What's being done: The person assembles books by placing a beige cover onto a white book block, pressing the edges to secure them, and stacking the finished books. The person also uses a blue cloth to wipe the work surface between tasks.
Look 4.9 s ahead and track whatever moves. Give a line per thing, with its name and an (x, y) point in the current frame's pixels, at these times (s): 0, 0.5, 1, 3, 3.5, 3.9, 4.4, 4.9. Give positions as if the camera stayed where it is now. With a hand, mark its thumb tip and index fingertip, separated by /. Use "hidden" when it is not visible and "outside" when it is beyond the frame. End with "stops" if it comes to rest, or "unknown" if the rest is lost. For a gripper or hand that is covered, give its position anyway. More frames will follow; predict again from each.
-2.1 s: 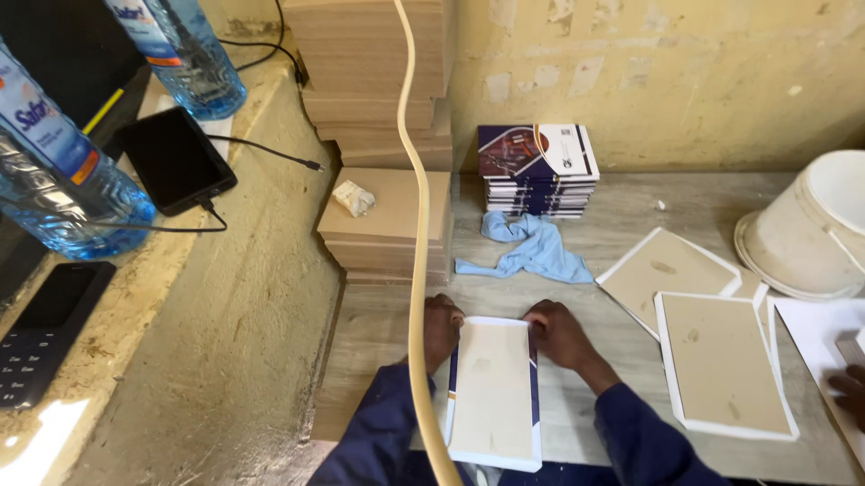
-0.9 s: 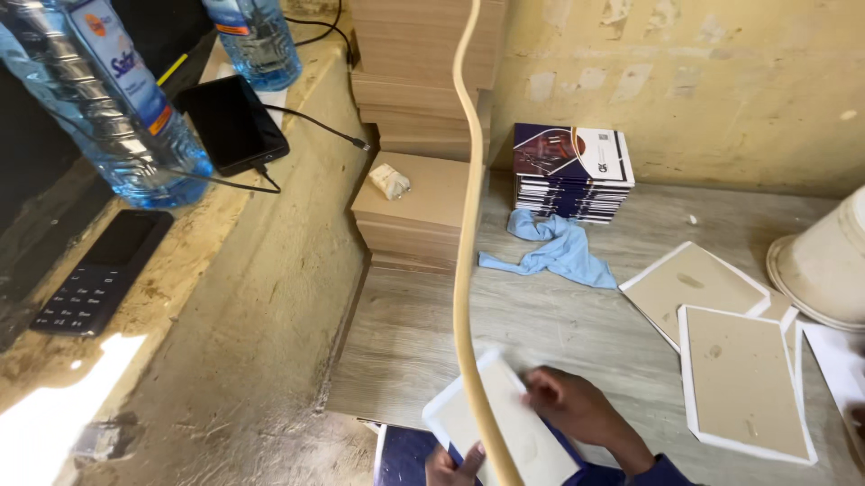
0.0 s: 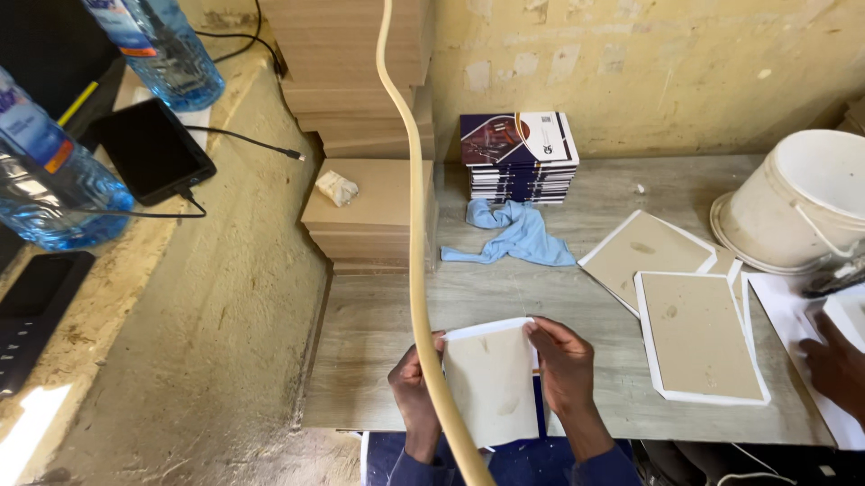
beige cover board with navy printed wrap: (492, 385) (489, 385) (504, 389) (487, 382) (488, 375) (527, 279) (525, 139) (529, 139)
left hand: (444, 352)/(447, 347) (439, 342)/(441, 334) (458, 351)/(457, 339) (464, 471)/(468, 463) (466, 453)/(467, 461) (477, 385)/(474, 351) (529, 267)/(532, 271) (644, 328)/(647, 335)
right hand: (532, 339)/(535, 324) (538, 333)/(526, 323) (551, 331)/(542, 335) (496, 363)/(501, 337) (530, 436)/(540, 456) (603, 312)/(596, 331) (503, 179)/(489, 191) unknown

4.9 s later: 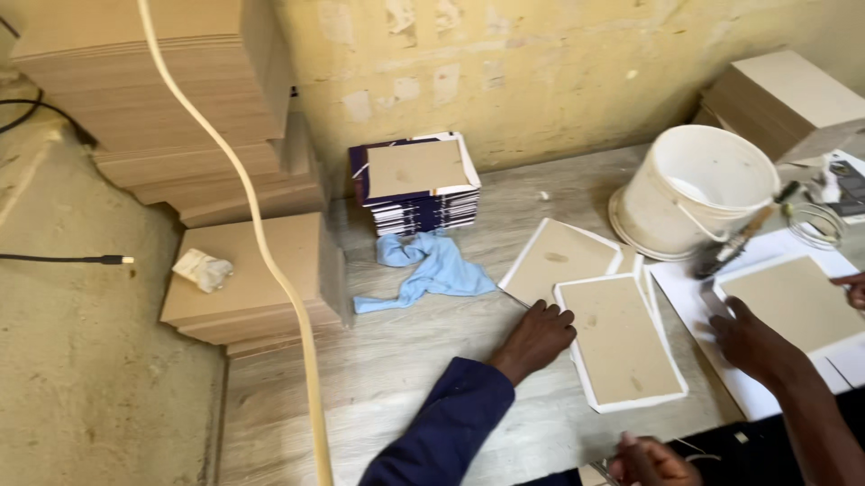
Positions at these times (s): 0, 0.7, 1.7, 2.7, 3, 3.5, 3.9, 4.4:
beige cover board with navy printed wrap: (631, 263) (631, 263) (649, 322) (562, 435) (524, 483) (442, 460) (434, 417) (431, 414)
beige cover board with white paper edges: (619, 340) (615, 337) (638, 290) (608, 337) stops
left hand: (562, 340)/(566, 346) (617, 406)/(612, 414) (655, 309)/(637, 309) outside/(687, 446) outside (382, 443)/(387, 413) (387, 391)/(390, 381) (411, 407)/(404, 373)

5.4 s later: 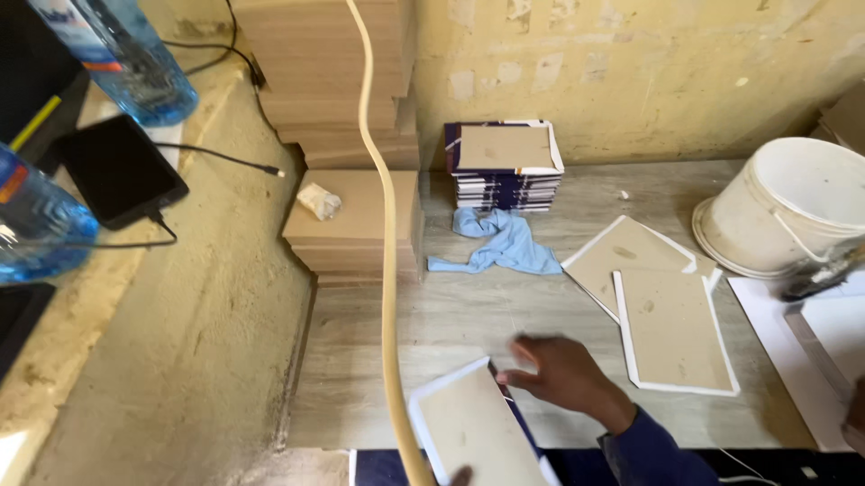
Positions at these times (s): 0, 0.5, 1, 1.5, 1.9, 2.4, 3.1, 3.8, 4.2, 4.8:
beige cover board with navy printed wrap: (476, 429) (499, 425) (484, 373) (484, 373) (486, 379) (484, 429) (489, 422) (502, 426) (508, 424) (507, 409)
left hand: (472, 460)/(437, 442) (447, 407)/(432, 408) (446, 351)/(439, 344) (452, 372)/(442, 342) (474, 367)/(467, 338) (493, 459)/(434, 440) (442, 401)/(449, 395) (449, 401)/(445, 405) (462, 381)/(464, 381) (453, 365)/(461, 357)
right hand: (502, 396)/(523, 376) (544, 404)/(555, 407) (455, 367)/(473, 336) (467, 367)/(485, 333) (481, 366)/(507, 329) (491, 389)/(519, 383) (527, 371)/(524, 355) (532, 365)/(521, 355) (554, 358)/(550, 361) (564, 357)/(558, 363)

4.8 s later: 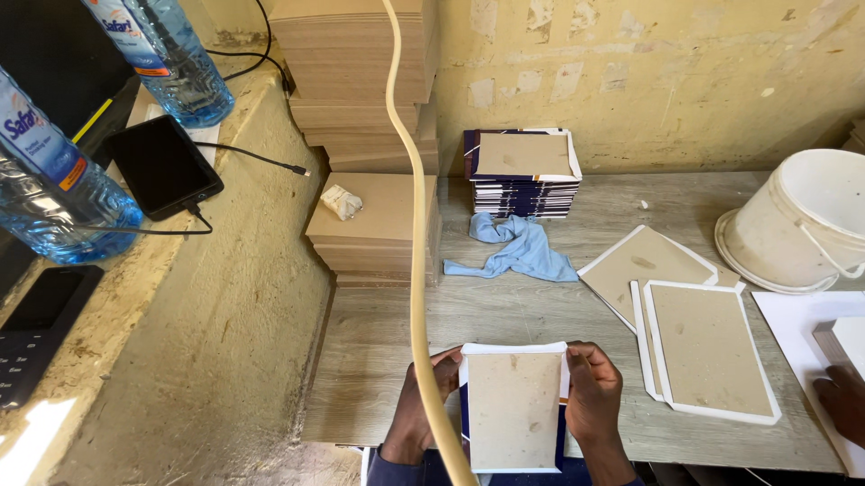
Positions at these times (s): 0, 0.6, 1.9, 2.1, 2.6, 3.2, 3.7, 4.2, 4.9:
beige cover board with navy printed wrap: (514, 408) (490, 392) (494, 447) (475, 444) (493, 424) (488, 419) (498, 411) (509, 414) (496, 392)
left hand: (461, 361)/(469, 355) (464, 330)/(466, 327) (450, 455)/(431, 450) (444, 437)/(434, 440) (445, 390)/(452, 391) (438, 380)/(442, 376) (450, 374)/(455, 370) (462, 370)/(473, 373) (459, 352)/(467, 337)
right hand: (572, 358)/(566, 364) (515, 342)/(512, 331) (468, 403)/(487, 391) (499, 391)/(502, 409) (526, 374)/(518, 369) (533, 367)/(519, 367) (547, 358)/(540, 374) (559, 362)/(552, 376) (494, 352)/(510, 339)

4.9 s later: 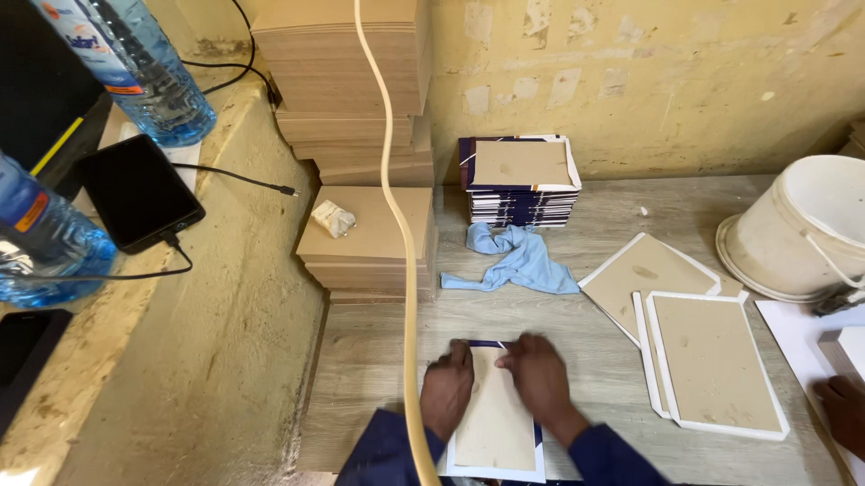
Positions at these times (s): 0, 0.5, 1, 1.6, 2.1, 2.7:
beige cover board with navy printed wrap: (496, 409) (495, 400) (636, 241) (528, 161) (521, 160) (518, 154)
left hand: (457, 367)/(465, 352) (487, 379)/(486, 353) (492, 264)/(491, 242) (525, 225)/(511, 187) (524, 235)/(509, 191) (482, 176)/(460, 165)
right hand: (493, 367)/(509, 352) (558, 399)/(565, 419) (639, 290)/(603, 253) (510, 191)/(492, 174) (500, 189)/(485, 182) (542, 169)/(530, 149)

